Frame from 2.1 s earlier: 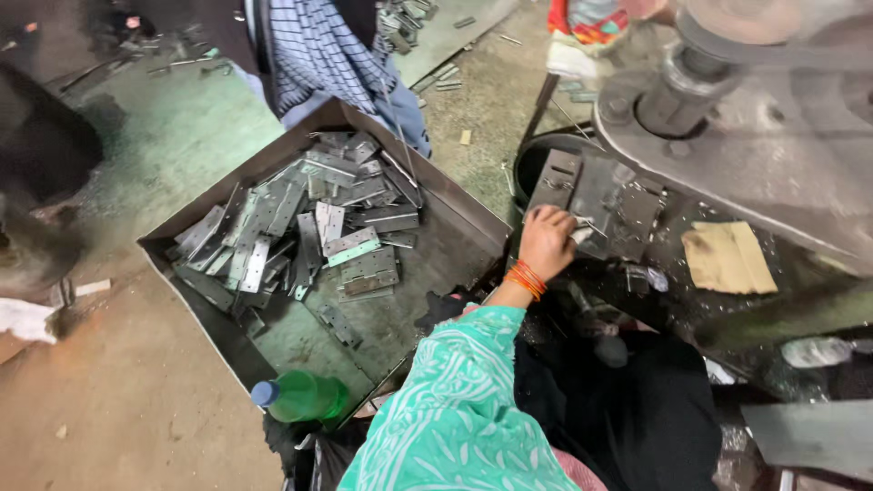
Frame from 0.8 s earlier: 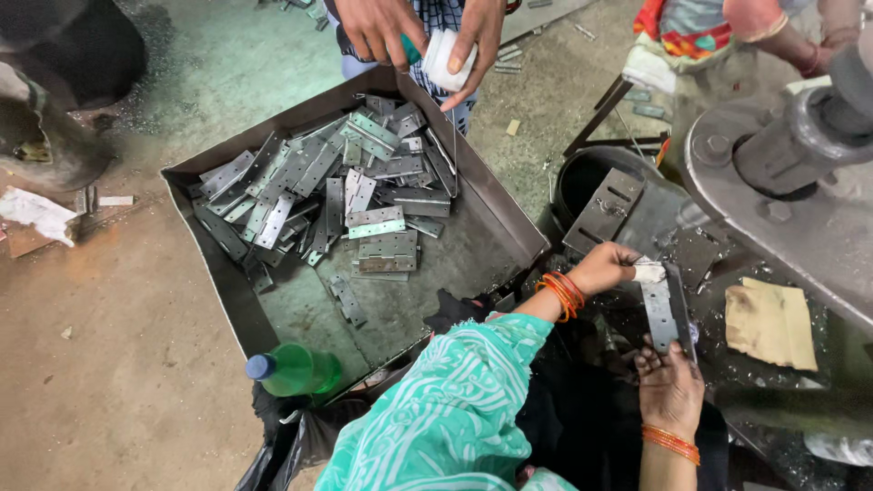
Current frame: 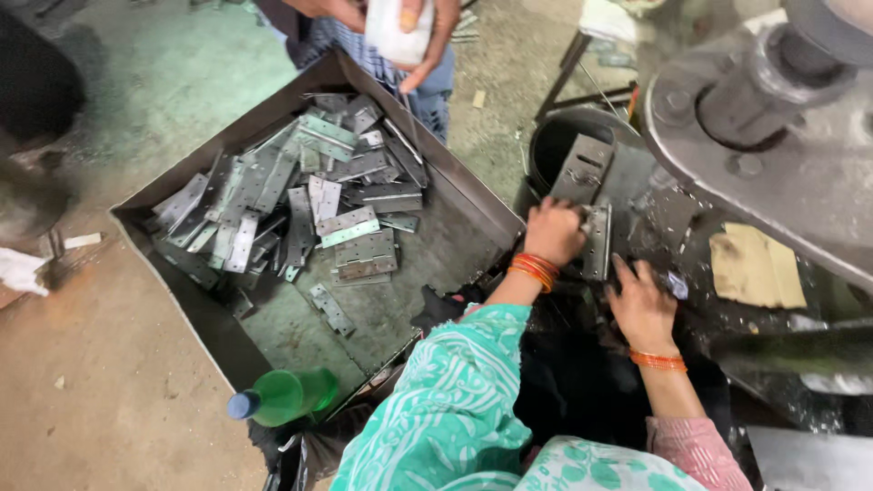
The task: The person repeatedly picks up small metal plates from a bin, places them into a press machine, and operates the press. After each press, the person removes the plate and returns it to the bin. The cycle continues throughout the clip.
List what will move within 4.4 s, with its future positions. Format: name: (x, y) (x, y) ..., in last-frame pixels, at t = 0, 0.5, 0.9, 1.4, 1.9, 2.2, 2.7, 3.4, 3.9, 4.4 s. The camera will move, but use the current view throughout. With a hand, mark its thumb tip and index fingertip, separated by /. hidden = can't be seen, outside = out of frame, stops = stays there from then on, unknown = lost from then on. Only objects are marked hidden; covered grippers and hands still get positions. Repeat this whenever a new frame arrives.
steel hinge plate: (596, 243) (604, 236) (605, 232) (613, 227) (615, 221) (620, 214) (623, 216) (625, 213) (634, 207) (647, 193)
bent metal press lever: hidden hidden (600, 330) (604, 329) (606, 310) (607, 308) (608, 327) (606, 330) (600, 353) (604, 355)
left hand: (584, 228)/(582, 212) (585, 276)/(593, 241) (586, 276)/(585, 248) (591, 272)/(597, 238) (595, 260)/(596, 233) (599, 253)/(597, 234) (605, 255)/(600, 237) (613, 251)/(606, 239) (615, 243)/(612, 232) (632, 227)/(631, 217)
right hand: (607, 288)/(617, 256) (595, 290)/(610, 256) (587, 357)/(604, 325) (601, 344)/(616, 320) (598, 324)/(618, 299) (601, 327)/(620, 308) (598, 350)/(621, 319) (603, 355)/(621, 326) (587, 388)/(605, 345) (590, 383)/(599, 349)

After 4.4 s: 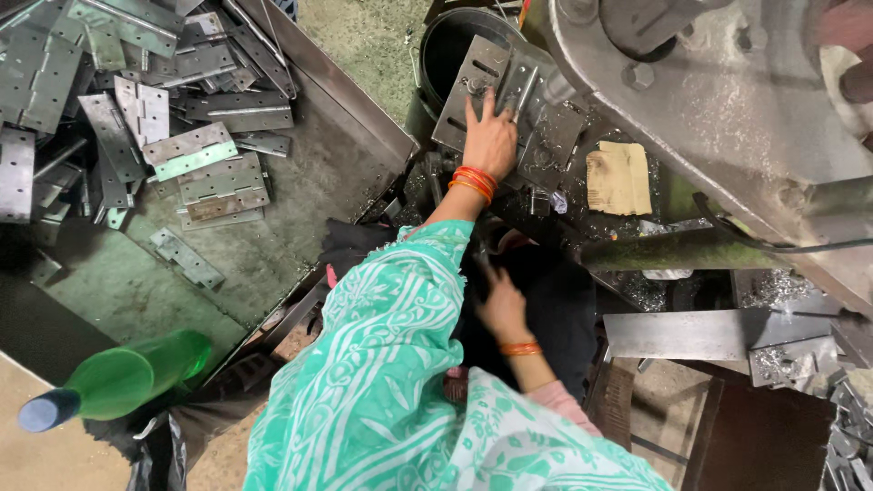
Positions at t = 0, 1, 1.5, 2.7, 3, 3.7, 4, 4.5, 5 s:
steel hinge plate: (522, 95) (532, 97) (567, 105) stops
bent metal press lever: (483, 263) (486, 267) (492, 235) (520, 234) (514, 224) (527, 246) (530, 247) (525, 245) (527, 254)
steel hinge plate: (222, 188) (222, 188) (222, 188) (246, 179) (239, 166) (270, 243) (287, 248) (296, 244) (306, 240)
steel hinge plate: (224, 220) hidden hidden hidden hidden (255, 260) (261, 264) (250, 263) (260, 278)
left hand: (509, 134)/(508, 125) (516, 145)/(513, 118) (418, 176)/(410, 146) (268, 208)/(257, 192) (248, 170)/(240, 152) (305, 247)/(297, 240) (322, 257)/(322, 246) (298, 245)/(306, 225) (307, 233)/(281, 204)
right hand: (471, 291)/(478, 258) (474, 300)/(480, 268) (489, 274)/(498, 243) (527, 290)/(529, 250) (525, 275)/(518, 246) (534, 293)/(528, 266) (537, 294)/(531, 267) (533, 292)/(529, 265) (527, 306)/(524, 278)

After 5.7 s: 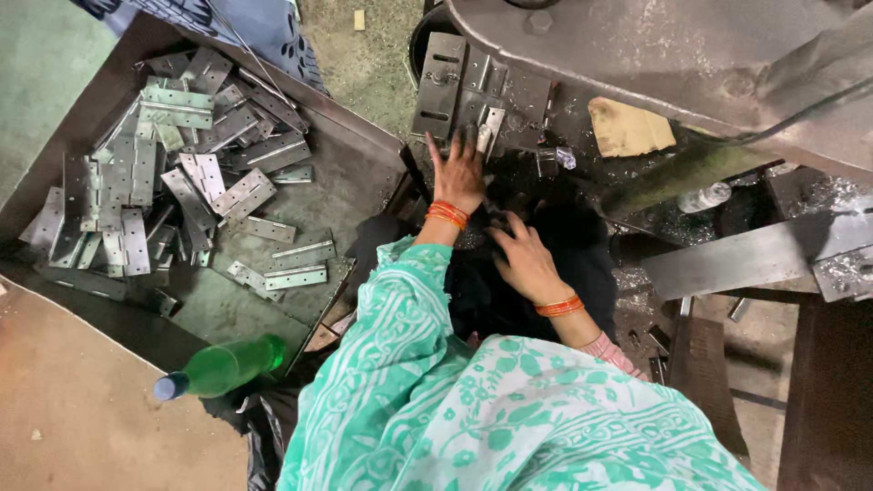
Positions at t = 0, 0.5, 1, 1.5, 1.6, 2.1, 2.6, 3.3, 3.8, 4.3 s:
white jar with teal lid: hidden hidden hidden hidden hidden (167, 59) (167, 59) (353, 144) (326, 223) (261, 260)
left hand: (487, 174)/(480, 138) (480, 165)/(469, 141) (478, 152)/(469, 125) (481, 127)/(473, 116) (476, 129)/(472, 128) (487, 116)/(481, 107) (487, 139)/(484, 125) (356, 178)/(286, 154) (328, 232)/(277, 235) (246, 257)/(215, 293)
right hand: (497, 259)/(488, 229) (495, 262)/(493, 209) (495, 278)/(499, 237) (506, 262)/(508, 220) (503, 280)/(499, 237) (508, 262)/(505, 218) (505, 284)/(497, 242) (498, 264)/(499, 221) (508, 257)/(511, 218) (509, 249)/(509, 211)

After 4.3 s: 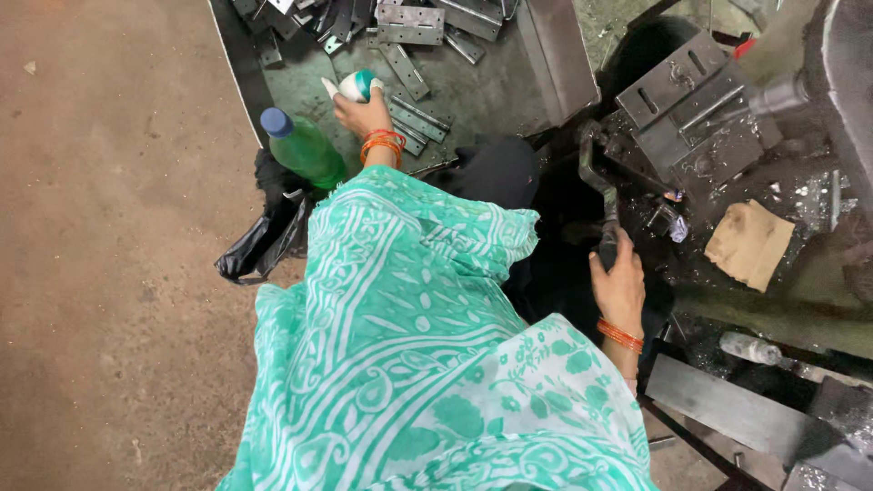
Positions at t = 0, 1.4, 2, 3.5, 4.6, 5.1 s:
steel hinge plate: (712, 109) (712, 109) (712, 109) (712, 109) (712, 109) (690, 108)
white jar with teal lid: (360, 89) (369, 142) (382, 140) (672, 248) (709, 249) (709, 249)
bent metal press lever: (610, 214) (607, 219) (604, 211) (624, 214) (630, 208) (628, 189)
left hand: (374, 71)/(322, 77) (368, 151)/(354, 121) (406, 154)/(385, 112) (586, 233)/(606, 174) (626, 168)/(660, 139) (659, 130)/(672, 114)
right hand: (592, 256)/(621, 227) (573, 258)/(605, 229) (562, 250)/(595, 223) (685, 251)/(704, 257) (603, 232)/(624, 223) (580, 226)/(618, 210)

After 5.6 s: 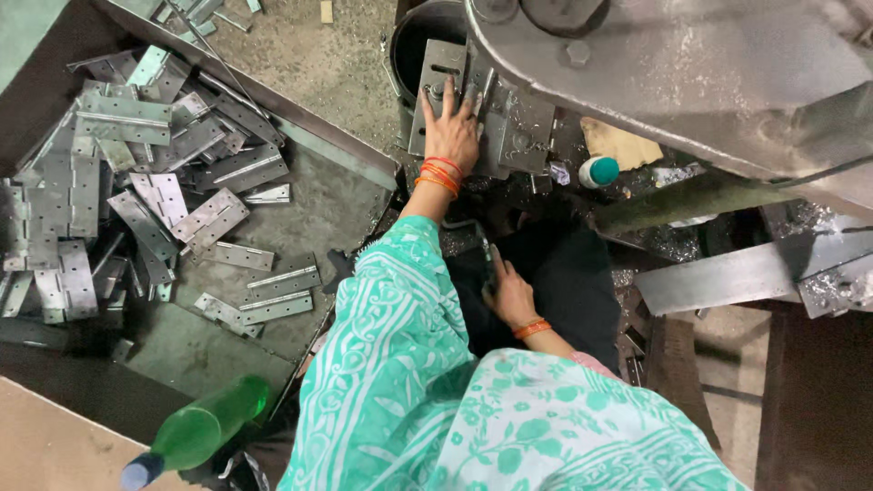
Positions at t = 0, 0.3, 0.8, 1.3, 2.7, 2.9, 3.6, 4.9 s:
steel hinge plate: (483, 98) (483, 97) (477, 145) (461, 155) (474, 130) (474, 127) (481, 130) (489, 132)
bent metal press lever: (486, 250) (486, 234) (487, 245) (484, 241) (485, 232) (488, 246) (491, 241) (496, 257)
left hand: (479, 126)/(473, 113) (483, 136)/(470, 123) (470, 188)/(468, 166) (450, 165)/(447, 149) (463, 176)/(470, 136) (460, 172)/(468, 139) (473, 175)/(474, 139) (487, 174)/(481, 150)
right hand: (483, 289)/(495, 241) (490, 270)/(503, 237) (488, 266)/(502, 230) (492, 253)/(506, 226) (484, 272)/(493, 233) (486, 284)/(491, 248) (490, 279)/(497, 253) (501, 271)/(504, 252)

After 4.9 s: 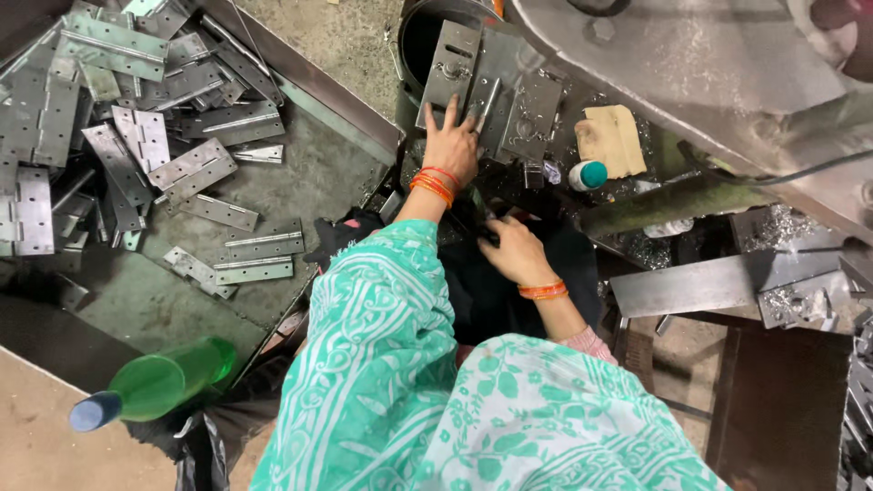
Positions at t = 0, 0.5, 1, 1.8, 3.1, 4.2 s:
steel hinge plate: (487, 106) (491, 104) (493, 104) (499, 84) (511, 59) (512, 63)
left hand: (479, 150)/(476, 126) (481, 144)/(481, 121) (483, 148)/(481, 132) (489, 125)/(486, 112) (503, 103)/(497, 79) (451, 111)/(440, 89)
right hand: (483, 244)/(488, 228) (482, 261)/(486, 244) (480, 267)/(476, 246) (479, 268)/(475, 253) (493, 256)/(496, 230) (492, 255)/(496, 237)

